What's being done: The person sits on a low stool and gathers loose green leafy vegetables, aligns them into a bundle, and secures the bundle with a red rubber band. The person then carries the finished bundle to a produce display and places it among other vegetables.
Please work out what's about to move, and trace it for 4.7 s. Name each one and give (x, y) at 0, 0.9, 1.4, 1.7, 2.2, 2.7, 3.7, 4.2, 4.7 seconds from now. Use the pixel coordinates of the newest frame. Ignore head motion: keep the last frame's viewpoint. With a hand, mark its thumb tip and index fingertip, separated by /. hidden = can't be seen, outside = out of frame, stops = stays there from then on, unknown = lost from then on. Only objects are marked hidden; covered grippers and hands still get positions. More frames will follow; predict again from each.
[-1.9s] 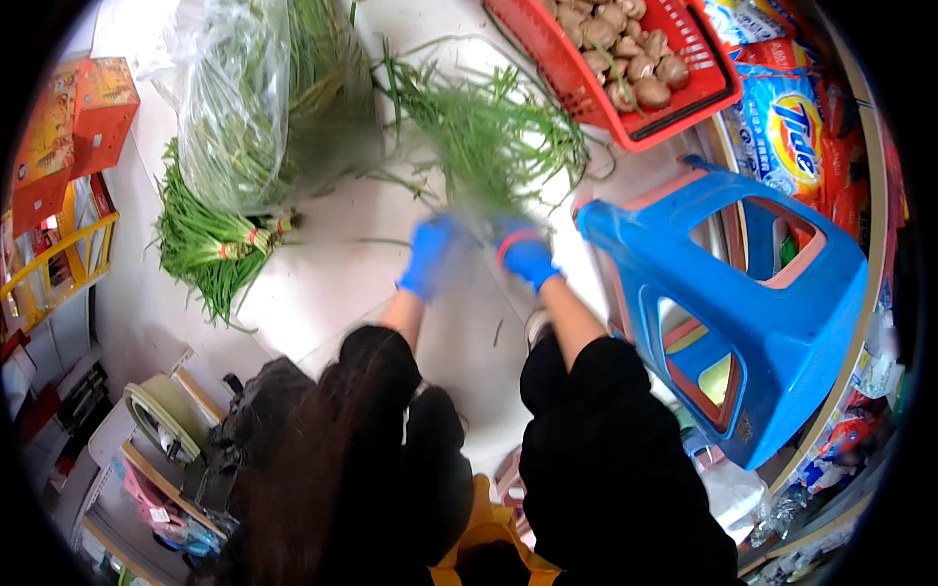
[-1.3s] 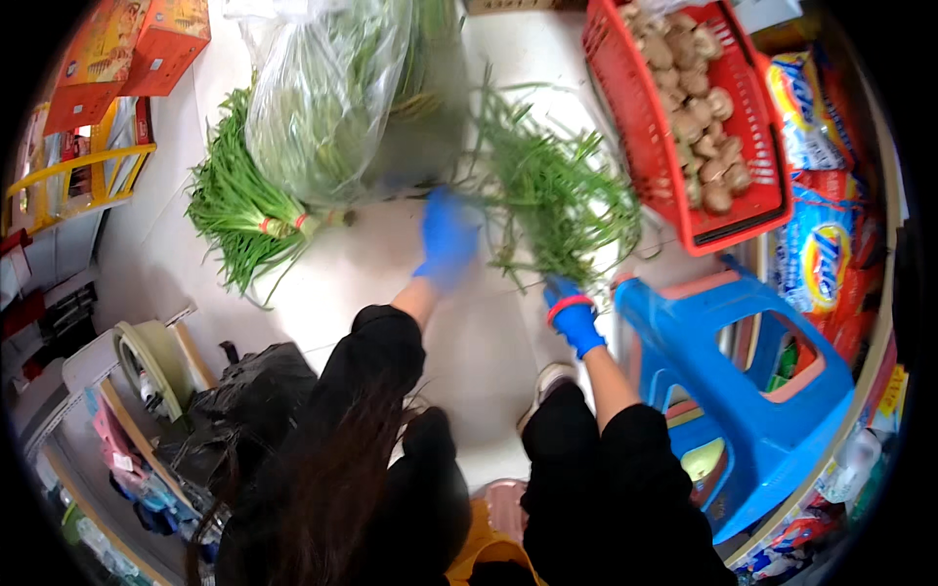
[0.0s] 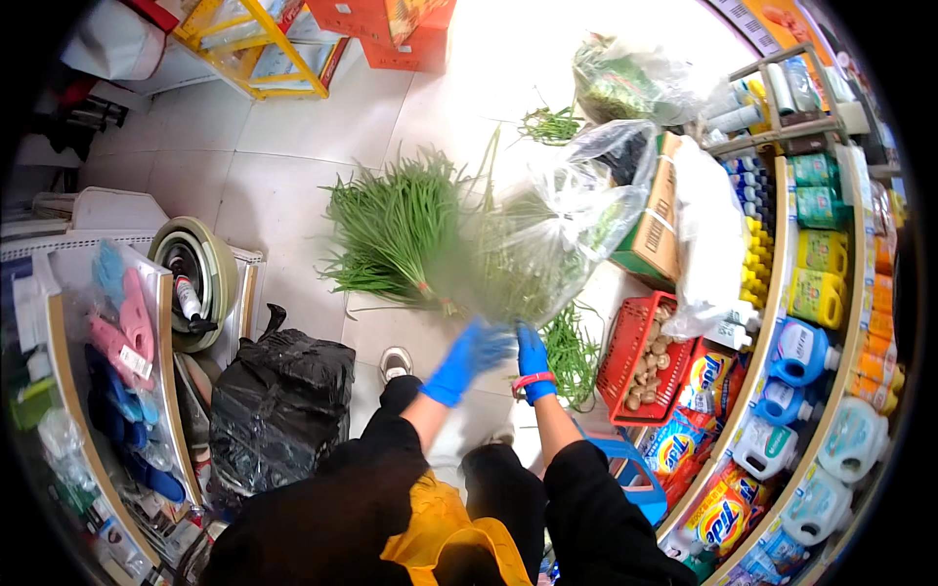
bunch of green chives with red bands: (378, 252) (325, 262) (321, 277) (325, 270) (321, 262) (294, 176) (496, 405) (275, 215) (431, 362)
bunch of green chives with red bands: (415, 220) (415, 220) (400, 240) (399, 242) (379, 237) (453, 111) (550, 400) (363, 248) (482, 377)
left hand: (471, 318)/(496, 326) (354, 318)/(360, 314) (369, 327)/(365, 325) (375, 325)/(370, 322) (376, 318)/(377, 317) (317, 243)/(318, 244) (476, 456)/(468, 453) (314, 292)/(308, 294) (452, 421)/(444, 418)
right hand: (512, 336)/(512, 326) (390, 315)/(398, 297) (441, 304)/(457, 285) (439, 297)/(446, 290) (384, 318)/(387, 321) (433, 169)/(432, 177) (543, 438)/(531, 447) (386, 299)/(376, 305) (497, 404)/(479, 411)

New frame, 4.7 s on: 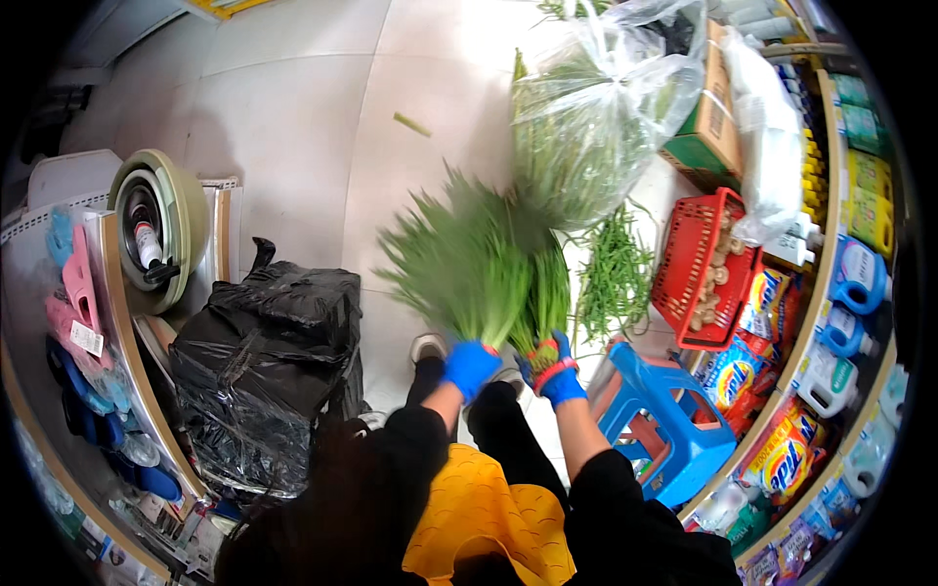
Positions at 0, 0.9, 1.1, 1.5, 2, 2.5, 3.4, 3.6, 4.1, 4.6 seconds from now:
bunch of green chives with red bands: (469, 278) (353, 62) (448, 200) (683, 427) hidden hidden hidden hidden hidden hidden
bunch of green chives with red bands: (542, 293) (639, 336) (631, 400) (767, 466) hidden hidden hidden hidden hidden hidden
left hand: (498, 356)/(485, 353) (366, 132)/(358, 142) (467, 290)/(454, 291) (638, 498)/(636, 495) unknown
right hand: (554, 331)/(531, 340) (643, 437)/(610, 423) (633, 455)/(604, 445) (704, 522)/(686, 499) (892, 345)/(884, 308) unknown

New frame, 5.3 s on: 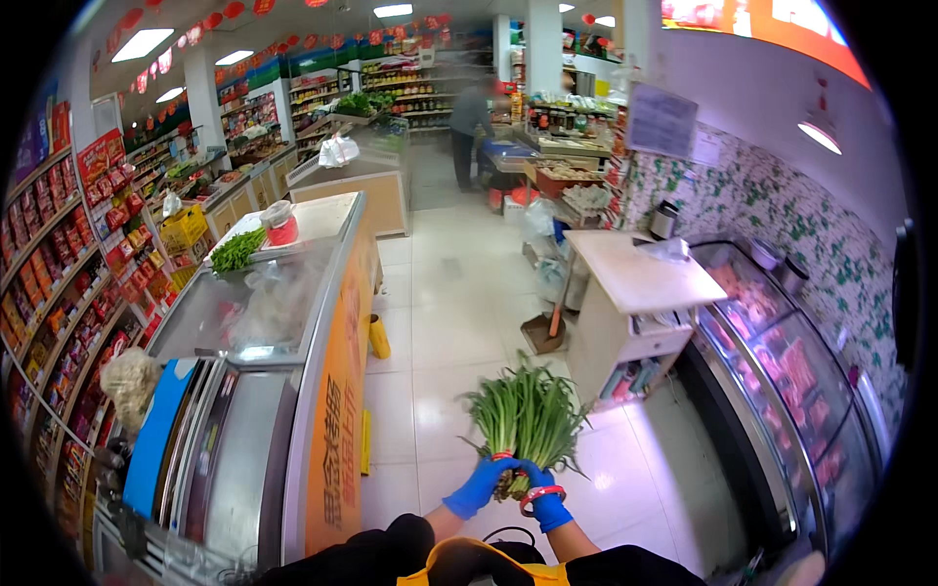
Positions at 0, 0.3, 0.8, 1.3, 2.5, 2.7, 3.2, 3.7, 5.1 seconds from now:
bunch of green chives with red bands: (501, 416) (428, 257) (437, 176) (408, 154) (310, 155) (288, 161) (237, 175) (188, 199) (118, 241)
bunch of green chives with red bands: (547, 419) (490, 292) (470, 204) (433, 173) (311, 183) (285, 189) (239, 209) (193, 232) (131, 260)
left hand: (515, 462)/(517, 467) (475, 306)/(478, 310) (454, 212)/(456, 215) (427, 175)/(429, 176) (317, 175)/(317, 177) (295, 183)/(295, 185) (244, 195)/(244, 196) (196, 220)/(196, 221) (124, 256)/(125, 256)
right hand: (525, 460)/(522, 462) (488, 318)/(487, 320) (460, 218)/(458, 222) (433, 182)/(431, 186) (318, 185)/(318, 190) (298, 192)/(297, 195) (250, 212)/(246, 214) (199, 232)/(199, 236) (130, 263)/(129, 267)

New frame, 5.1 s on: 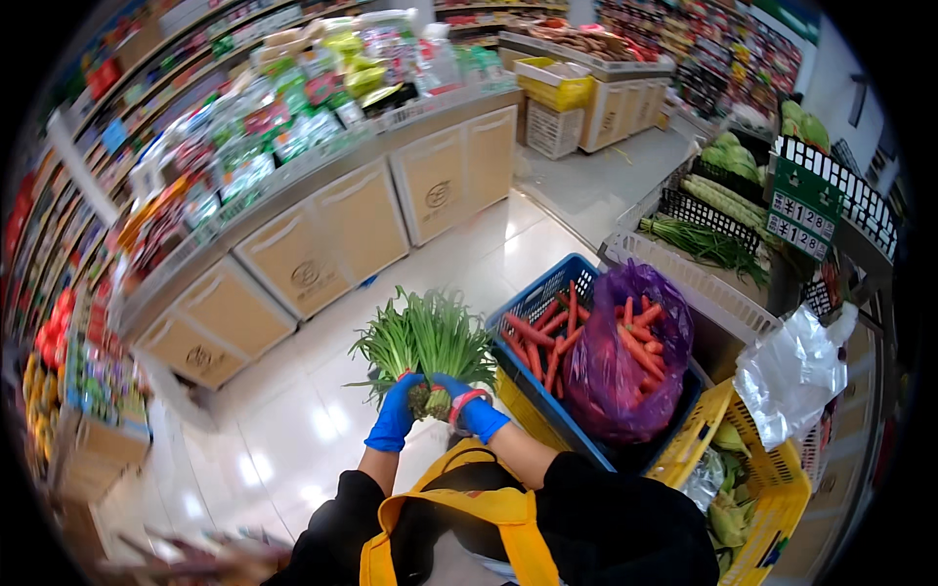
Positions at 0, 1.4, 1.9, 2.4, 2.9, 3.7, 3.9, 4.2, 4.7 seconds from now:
bunch of green chives with red bands: (396, 340) (619, 77) (695, 131) (703, 132) (705, 127) (703, 128) (703, 128) (698, 129) (708, 111)
bunch of green chives with red bands: (450, 340) (646, 115) (707, 194) (710, 184) (715, 183) (718, 174) (718, 187) (718, 182) (719, 168)
left hand: (414, 378)/(423, 378) (612, 143)/(618, 141) (670, 184)/(676, 188) (673, 181)/(678, 185) (676, 177)/(679, 180) (674, 184)/(684, 182) (675, 176)/(679, 175) (672, 176)/(672, 182) (680, 165)/(687, 164)
right hand: (435, 375)/(421, 382) (615, 142)/(628, 146) (672, 189)/(674, 211) (681, 179)/(674, 198) (678, 179)/(679, 194) (678, 173)/(685, 186) (683, 189)/(688, 198) (692, 190)/(697, 200) (685, 154)/(693, 159)

